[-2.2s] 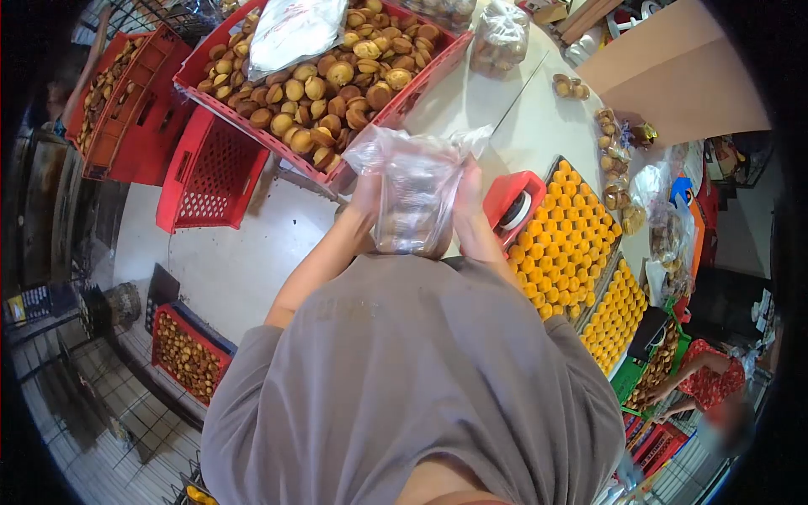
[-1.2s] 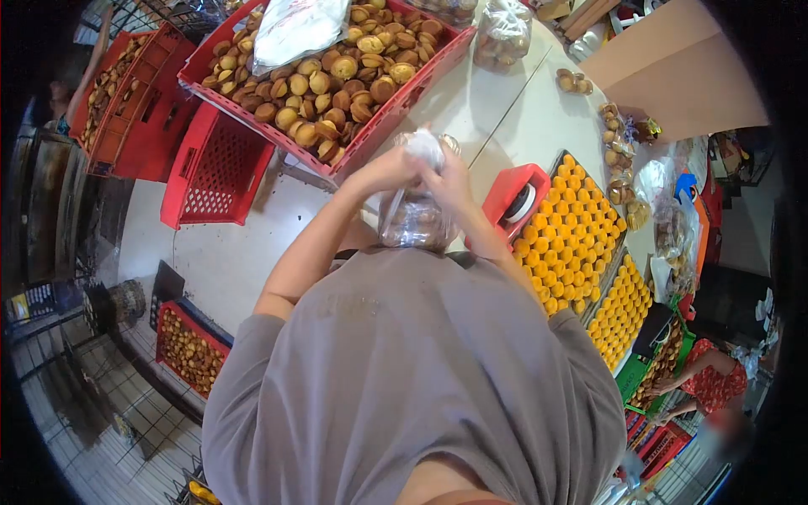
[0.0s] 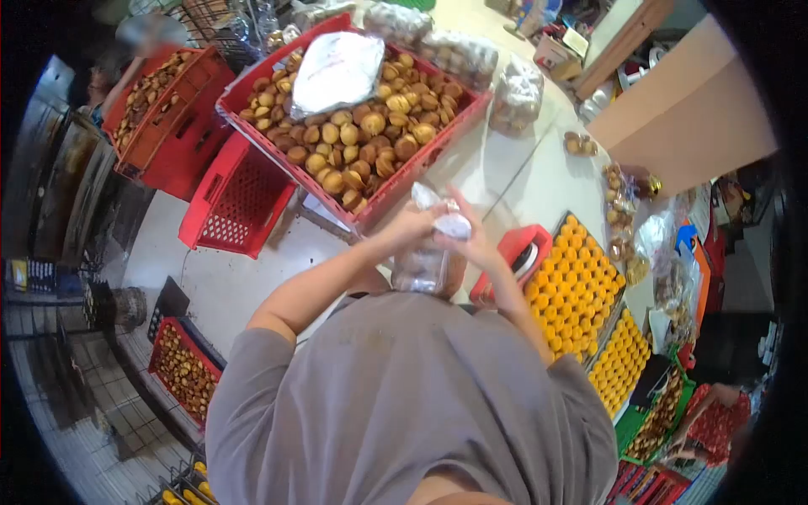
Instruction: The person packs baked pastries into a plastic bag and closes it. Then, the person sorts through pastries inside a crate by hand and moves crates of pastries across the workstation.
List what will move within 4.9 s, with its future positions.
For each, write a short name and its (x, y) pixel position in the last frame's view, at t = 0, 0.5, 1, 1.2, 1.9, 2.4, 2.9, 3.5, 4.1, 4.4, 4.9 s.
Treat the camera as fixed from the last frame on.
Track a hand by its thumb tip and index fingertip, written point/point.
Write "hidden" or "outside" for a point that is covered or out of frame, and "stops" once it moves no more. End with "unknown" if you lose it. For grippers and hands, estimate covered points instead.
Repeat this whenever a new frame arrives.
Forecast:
clear plastic bag of pastries: (431, 250) (433, 251) (430, 248) (432, 248) (433, 250) (436, 249) (442, 247) (446, 246) (445, 240) (443, 240) (441, 235)
left hand: (449, 208)/(453, 208) (437, 234)/(443, 223) (418, 219)/(427, 210) (410, 249)/(418, 241) (455, 233)/(453, 222) (445, 242)/(443, 246) (442, 243)/(445, 235) (447, 225)/(450, 228) (453, 219)/(453, 216) (449, 218)/(447, 213) (410, 181)/(408, 147)
right hand: (442, 232)/(441, 202) (462, 213)/(461, 199) (456, 251)/(453, 247) (479, 259)/(475, 253) (449, 237)/(451, 232) (462, 261)/(461, 254) (452, 258)/(448, 247) (462, 223)/(470, 215) (448, 230)/(457, 230) (450, 246)/(457, 249) (451, 230)/(452, 215)

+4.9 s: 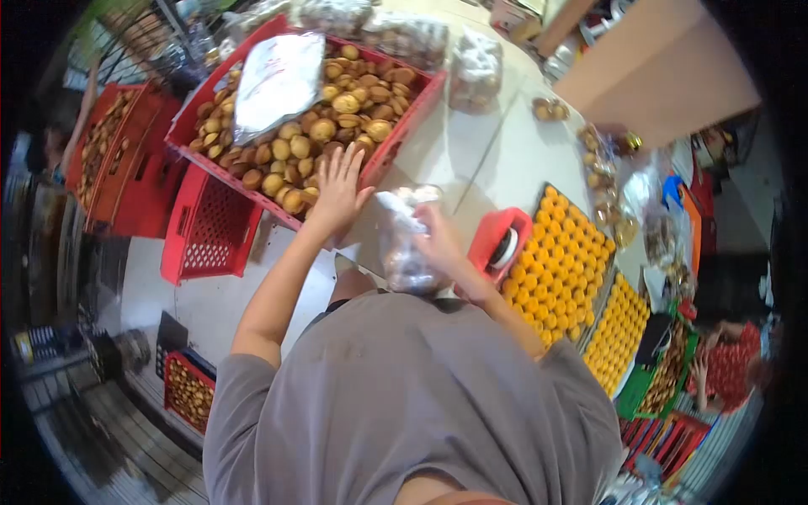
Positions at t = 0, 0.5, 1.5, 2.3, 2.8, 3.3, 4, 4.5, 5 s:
clear plastic bag of pastries: (412, 240) (485, 164) (516, 87) stops
stack of printed plastic bags: (278, 83) (278, 83) (278, 83) (278, 83) (278, 83) (287, 85) (291, 78) (581, 138) (625, 175)
left hand: (370, 188)/(361, 152) (360, 182)/(353, 172) (358, 180)/(355, 173) (337, 195)/(336, 189) (230, 257)/(233, 254) (238, 255)/(239, 251) (254, 247)/(256, 247) (282, 265)/(282, 264) (303, 295)/(303, 293)
right hand: (420, 234)/(419, 218) (505, 162)/(513, 144) (525, 78)/(526, 67) (352, 169)/(349, 164) (336, 147)/(337, 143) (280, 80)/(307, 78) (270, 46)/(276, 37) (611, 105)/(618, 96) (581, 152)/(581, 146)

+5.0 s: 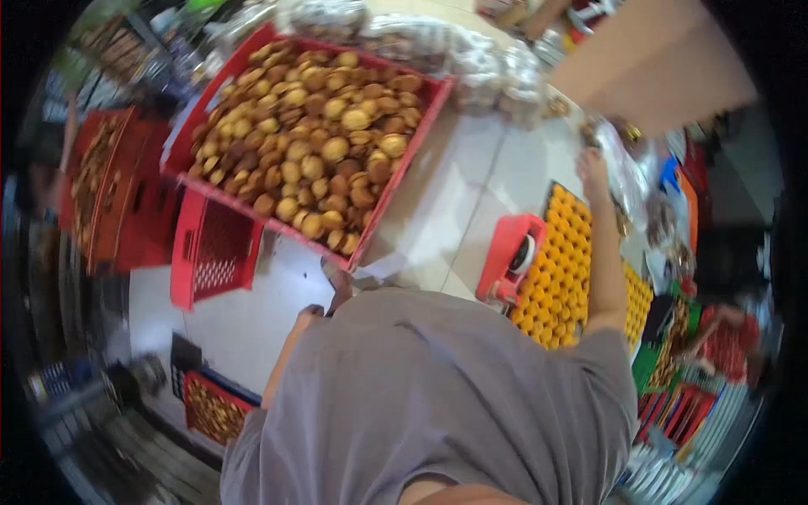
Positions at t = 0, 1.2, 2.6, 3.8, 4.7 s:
red crate full of pastries: (307, 143) (314, 146) (306, 152) (287, 127) (287, 127)
left hand: (323, 312)/(322, 310) (240, 211)/(253, 204) (217, 192)/(228, 207) (34, 158)/(53, 127) (31, 160)/(45, 129)
right hand: (584, 152)/(583, 146) (398, 179)/(427, 153) (415, 155)/(434, 122) unknown

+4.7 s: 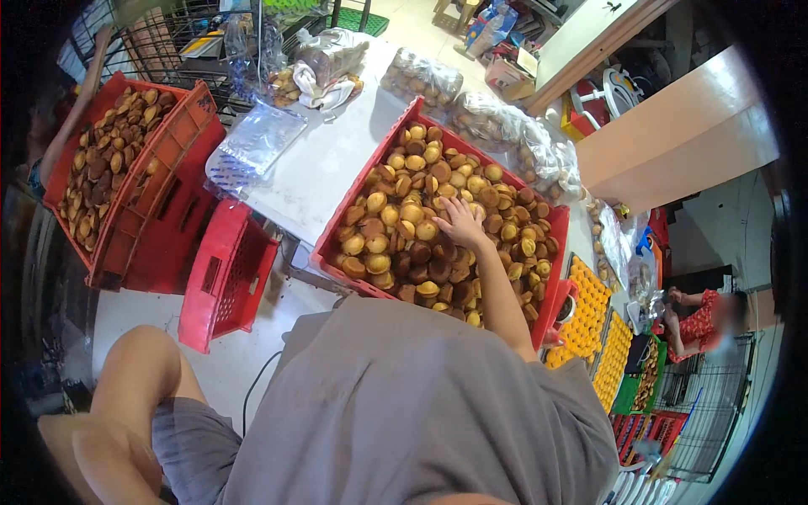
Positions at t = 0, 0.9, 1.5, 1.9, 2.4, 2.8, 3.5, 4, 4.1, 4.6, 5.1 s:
left hand: (297, 408)/(447, 290) (281, 474)/(392, 368) (264, 484)/(355, 389) (266, 504)/(349, 420) outside/(346, 436) outside/(335, 456) outside/(310, 485) outside/(334, 501) outside outside outside

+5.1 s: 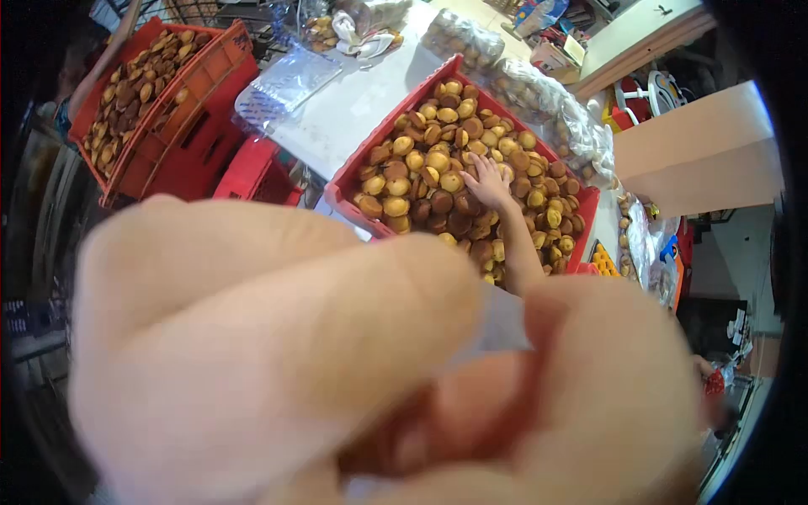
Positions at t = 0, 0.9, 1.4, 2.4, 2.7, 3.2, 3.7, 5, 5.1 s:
left hand: outside/(237, 488) outside/(231, 472) (216, 478)/(196, 432) (209, 452)/(190, 411) (218, 443)/(202, 400) (208, 434)/(183, 393) (197, 432)/(172, 399) (259, 499)/(253, 495) (260, 425)/(255, 382)

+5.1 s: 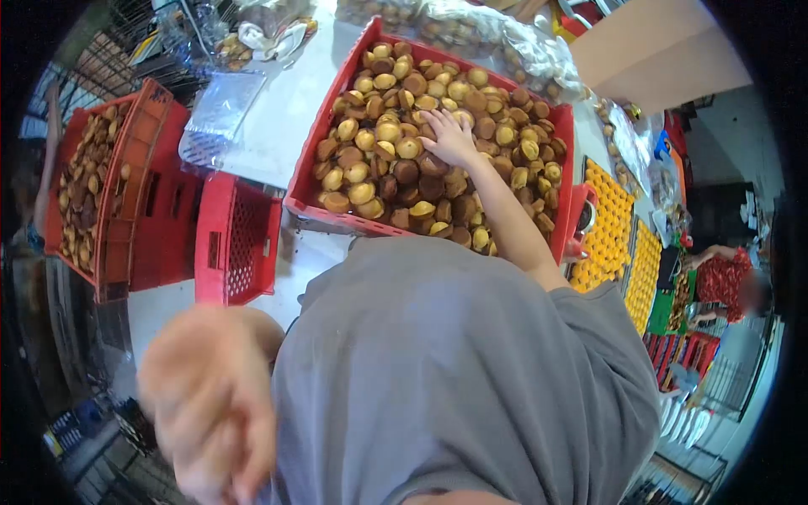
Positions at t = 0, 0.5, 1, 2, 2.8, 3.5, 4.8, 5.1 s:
left hand: (249, 489)/(222, 465) (327, 134)/(325, 111) (325, 133)/(323, 112) (328, 132)/(327, 126) (321, 128)/(321, 123) (319, 127)/(319, 123) (299, 128)/(296, 117) (199, 165)/(174, 163)
right hand: (421, 139)/(425, 111) (388, 164)/(387, 140) (399, 227)/(374, 210) (442, 113)/(440, 116) (382, 120)/(363, 120) (375, 122)/(376, 123) (383, 127)/(386, 127) (376, 129)/(381, 129)

